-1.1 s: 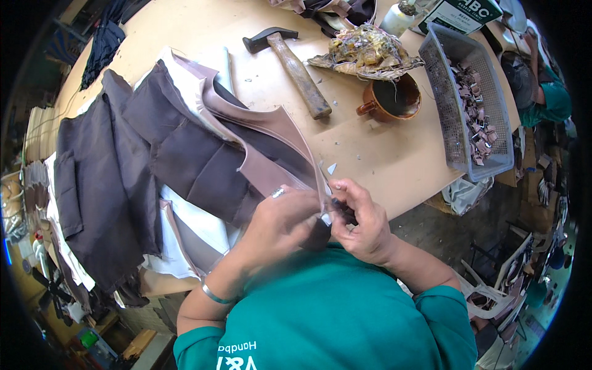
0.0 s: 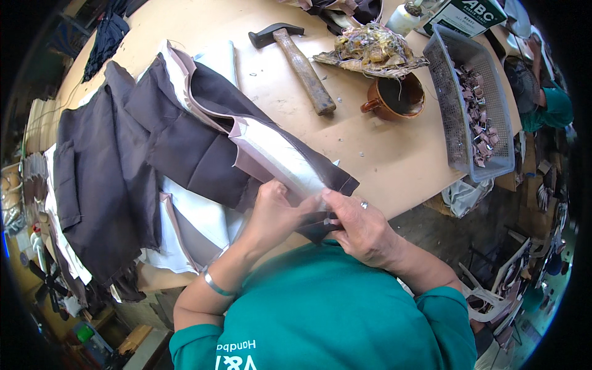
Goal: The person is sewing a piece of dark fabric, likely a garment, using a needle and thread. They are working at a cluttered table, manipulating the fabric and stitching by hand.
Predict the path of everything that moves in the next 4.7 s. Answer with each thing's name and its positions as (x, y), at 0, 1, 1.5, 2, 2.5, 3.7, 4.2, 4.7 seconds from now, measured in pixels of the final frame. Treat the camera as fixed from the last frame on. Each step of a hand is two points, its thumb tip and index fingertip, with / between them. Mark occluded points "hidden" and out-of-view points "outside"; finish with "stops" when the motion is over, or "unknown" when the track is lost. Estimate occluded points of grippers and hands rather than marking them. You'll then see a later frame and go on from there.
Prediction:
dark fabric bag piece with pink trim: (236, 153) (239, 139) (239, 136) (241, 134) (236, 134) (238, 129) (238, 132) (269, 120)
black thread snips: (332, 222) (378, 147) stops
left hand: (319, 198)/(317, 185) (319, 190)/(306, 163) (314, 185)/(305, 154) (299, 164)/(302, 148) (301, 164)/(307, 151) (295, 148)/(301, 131) (294, 144)/(301, 132) (308, 164)/(313, 150)
right hand: (334, 222)/(327, 190) (411, 130)/(411, 105) (400, 124)/(413, 101) (335, 239)/(330, 185) (325, 215)/(326, 187) (347, 228)/(338, 176) (325, 202)/(323, 171) (345, 159)/(349, 149)

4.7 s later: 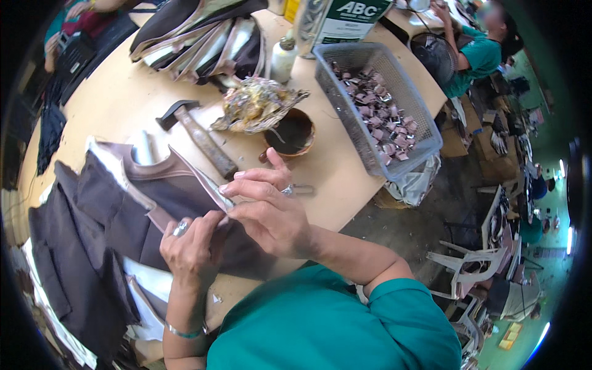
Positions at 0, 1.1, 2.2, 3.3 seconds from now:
dark fabric bag piece with pink trim: (176, 205) (163, 232) (163, 224) (218, 224)
left hand: (220, 228)/(218, 217) (226, 208)/(241, 209) (216, 215)/(227, 215) (158, 234)/(155, 222)
right hand: (243, 218)/(237, 212) (260, 252)/(247, 201) (249, 248)/(252, 197) (305, 199)/(341, 109)

